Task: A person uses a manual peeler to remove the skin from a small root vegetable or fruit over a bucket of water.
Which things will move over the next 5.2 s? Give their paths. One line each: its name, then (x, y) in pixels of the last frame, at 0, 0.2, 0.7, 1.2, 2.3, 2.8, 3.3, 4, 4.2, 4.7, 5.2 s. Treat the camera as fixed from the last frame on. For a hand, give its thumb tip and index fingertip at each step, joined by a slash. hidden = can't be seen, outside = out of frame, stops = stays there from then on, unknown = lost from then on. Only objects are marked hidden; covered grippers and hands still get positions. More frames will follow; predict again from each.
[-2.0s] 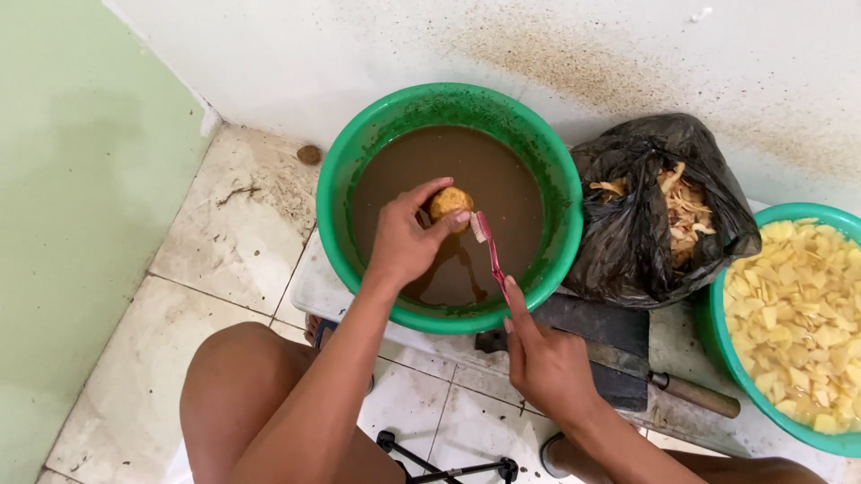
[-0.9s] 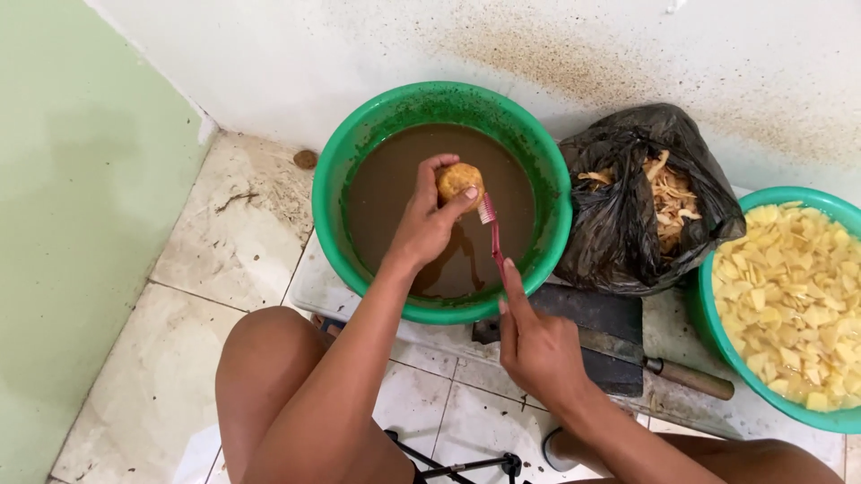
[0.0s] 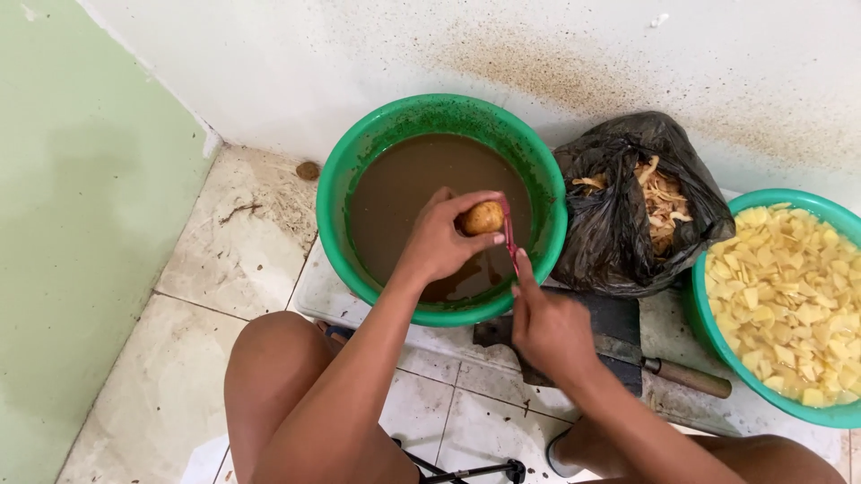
small potato: (482, 216) (451, 200) (471, 214) (478, 213) (458, 208) (466, 200) (467, 195) (382, 161) (387, 164) (407, 162) (436, 170)
red-pink toothbrush: (511, 242) (524, 224) (511, 244) (513, 237) (496, 247) (502, 240) (509, 245) (437, 344) (423, 347) (403, 321) (417, 332)
left hand: (502, 242)/(496, 196) (470, 218)/(463, 177) (491, 230)/(470, 197) (493, 234)/(482, 193) (477, 227)/(460, 190) (483, 219)/(468, 181) (471, 202)/(462, 179) (389, 168)/(376, 139) (393, 170)/(384, 141) (413, 169)/(406, 137) (448, 175)/(436, 145)
right hand: (516, 297)/(517, 255) (543, 281)/(538, 237) (526, 299)/(520, 256) (517, 293)/(520, 250) (510, 303)/(506, 261) (510, 302)/(509, 257) (521, 303)/(516, 258) (471, 390)/(463, 361) (456, 380)/(452, 362) (428, 329)/(437, 341) (431, 356)/(440, 359)

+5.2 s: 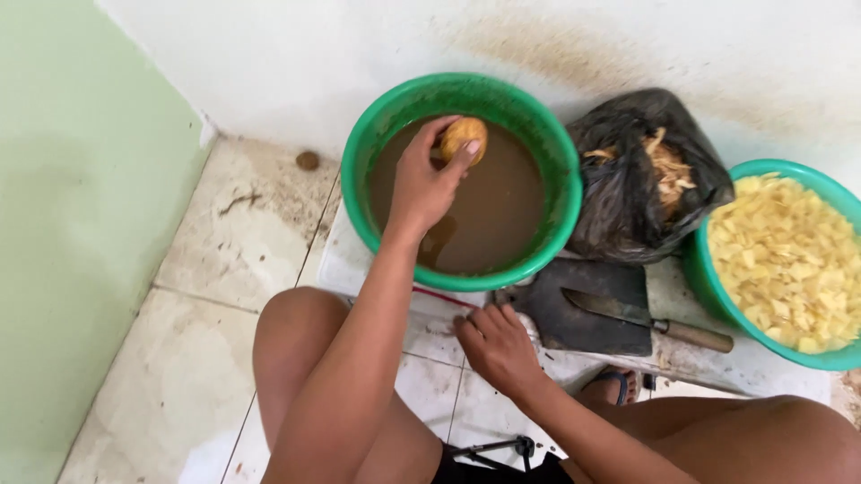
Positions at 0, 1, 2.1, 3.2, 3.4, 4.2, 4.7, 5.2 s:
small potato: (463, 140) (465, 140) (488, 136) (487, 136) (487, 138) (508, 151) (524, 176) (608, 211)
pink Y-shaped peeler: hidden hidden hidden (531, 295) (556, 294) (664, 260) (627, 276) (680, 311)
left hand: (477, 142)/(461, 116) (472, 143)/(458, 117) (497, 138)/(484, 112) (494, 137)/(482, 114) (494, 140)/(482, 116) (516, 153)/(504, 130) (529, 179)/(521, 152) (601, 205)/(608, 182)
right hand: (456, 326)/(464, 328) (463, 295)/(450, 277) (443, 291)/(457, 274) (545, 314)/(552, 307) (586, 307)/(592, 296) (628, 173)/(650, 171) (605, 281)/(605, 276) (589, 319)/(578, 319)

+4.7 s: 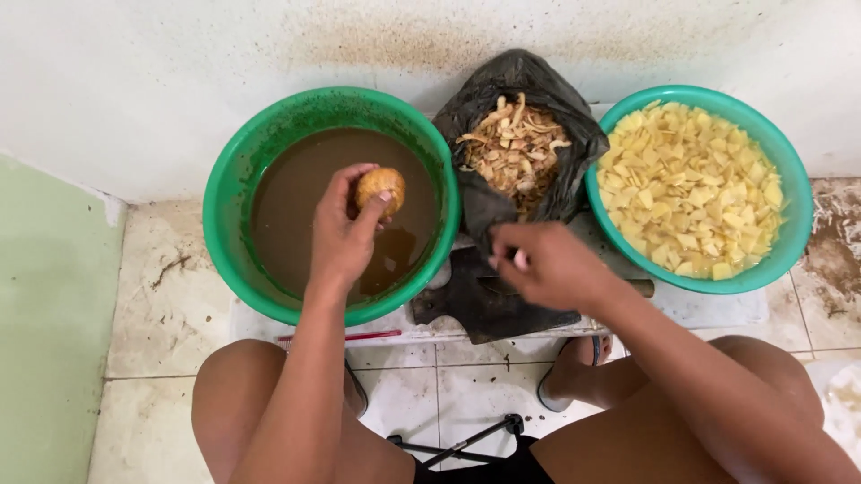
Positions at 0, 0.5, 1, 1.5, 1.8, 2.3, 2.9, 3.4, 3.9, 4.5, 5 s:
small potato: (381, 191) (481, 201) (487, 219) (485, 224) (478, 214) (487, 227) (475, 218) (479, 204) (487, 222) (488, 257) (528, 193)
pink Y-shaped peeler: (521, 259) (580, 279) (633, 250) (573, 144) (612, 150) (625, 169) (606, 138) (656, 193) (722, 222) (681, 204) (622, 179)
black plastic bag of peels: (518, 152) (514, 164) (513, 161) (508, 166) (505, 166) (507, 166) (504, 169) (510, 167) (518, 172) stops
left hand: (384, 194)/(373, 167) (468, 199)/(477, 170) (479, 216)/(491, 197) (475, 220)/(489, 201) (468, 214)/(479, 187) (478, 225)/(489, 199) (463, 220)/(474, 193) (466, 204)/(473, 181) (485, 213)/(485, 203) (494, 251)/(494, 243) (537, 209)/(535, 170)
right hand: (501, 270)/(501, 265) (497, 311)/(489, 313) (508, 277)/(495, 274) (479, 159)/(471, 147) (511, 140)/(502, 140) (521, 165)/(509, 162) (500, 137)/(498, 146) (553, 222)/(533, 210) (612, 239)/(619, 243) (608, 255)/(575, 226) (661, 107)/(650, 113)

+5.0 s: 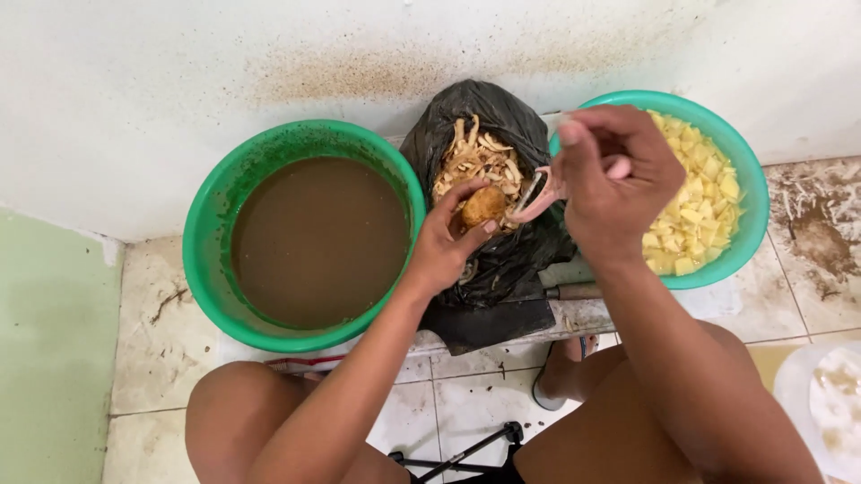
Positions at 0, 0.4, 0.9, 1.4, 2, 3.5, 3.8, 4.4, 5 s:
small potato: (483, 207) (465, 212) (453, 196) (455, 195) (467, 188) (458, 177) (462, 182) (461, 178) (457, 193)
pink Y-shaped peeler: (549, 192) (497, 190) (480, 185) (494, 174) (492, 189) (475, 187) stops
left hand: (493, 222)/(488, 185) (454, 214)/(457, 182) (453, 199)/(449, 166) (462, 205)/(441, 164) (489, 203)/(460, 163) (433, 183)/(446, 157) (431, 177)/(456, 156) (427, 174)/(452, 155) (443, 170)/(455, 156)
right hand: (572, 125)/(567, 129) (561, 143)/(558, 151) (497, 183)/(525, 173) (500, 197)/(507, 189) (506, 210)/(499, 183) (480, 203)/(485, 164) (479, 210)/(477, 174) stops

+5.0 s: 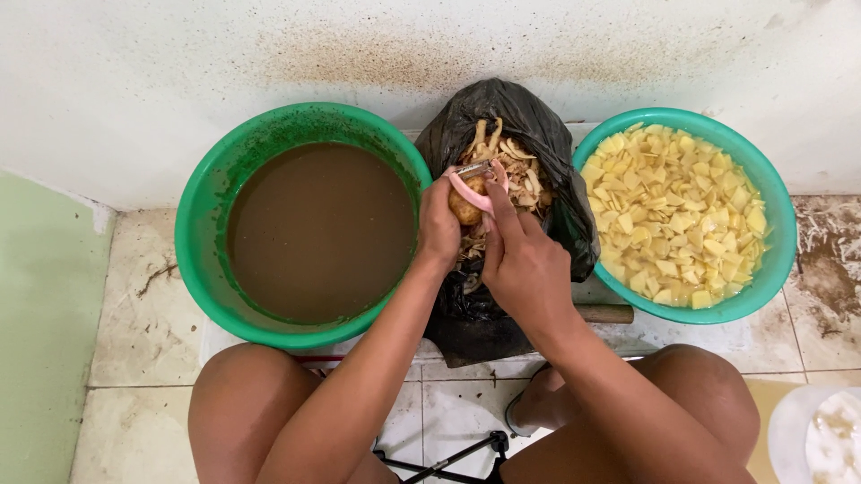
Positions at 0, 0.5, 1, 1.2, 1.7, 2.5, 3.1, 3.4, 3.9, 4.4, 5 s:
small potato: (468, 199) (480, 194) (476, 193) (475, 191) (470, 185) (455, 170) (437, 166) (439, 155) (466, 168) (457, 166) (483, 183)
pink Y-shaped peeler: (486, 200) (492, 193) (492, 198) (490, 196) (482, 196) (474, 204) (475, 216) (511, 231) (534, 199) (533, 200) (528, 186)
left hand: (457, 173)/(470, 159) (456, 173)/(466, 155) (446, 162)/(484, 152) (446, 164)/(485, 151) (452, 161)/(469, 147) (425, 157)/(468, 149) (410, 145)/(454, 160) (404, 125)/(441, 123) (491, 163)/(479, 144) (491, 167)/(477, 146) (471, 153)/(491, 146)
right hand: (491, 222)/(491, 183) (501, 215)/(498, 174) (498, 218)/(495, 179) (496, 221)/(493, 181) (489, 221)/(488, 181) (484, 227)/(483, 185) (486, 238)/(479, 199) (515, 248)/(509, 217) (537, 221)/(532, 179) (536, 221)/(531, 180) (537, 204)/(535, 167)

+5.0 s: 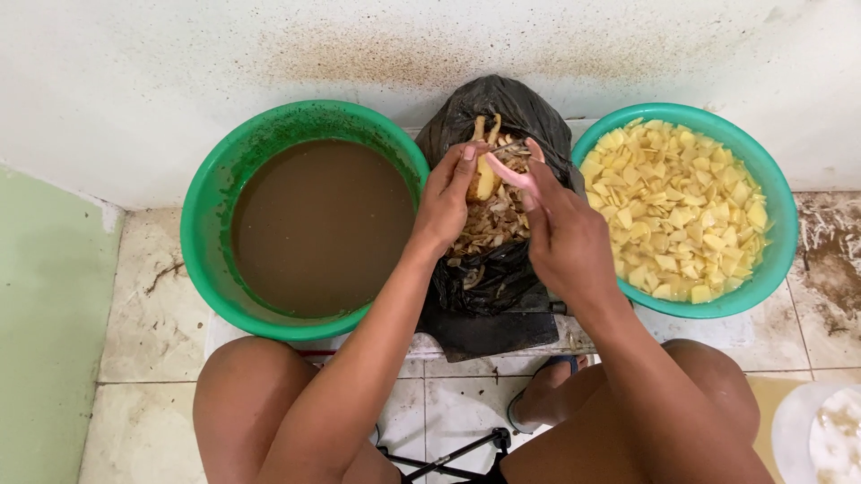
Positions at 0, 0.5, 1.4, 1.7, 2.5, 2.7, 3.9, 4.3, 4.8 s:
small potato: (480, 177) (472, 184) (476, 176) (469, 175) (473, 163) (475, 171) (475, 180) (476, 184) (464, 166)
pink Y-shaped peeler: (525, 180) (494, 191) (526, 184) (492, 192) (542, 188) (554, 182) (493, 190) (494, 198) (488, 201)
left hand: (468, 148)/(489, 141) (442, 156)/(470, 155) (459, 147)/(468, 147) (443, 147)/(472, 149) (467, 146)/(474, 132) (467, 156)/(476, 143) (447, 157)/(469, 144) (448, 163)/(475, 156) (431, 148)/(456, 147)
right hand: (533, 198)/(531, 162) (501, 212)/(499, 176) (526, 203)/(526, 170) (500, 211)/(497, 178) (554, 213)/(537, 170) (558, 207)/(555, 150) (503, 210)/(501, 169) (503, 220)/(503, 179) (495, 222)/(499, 186)

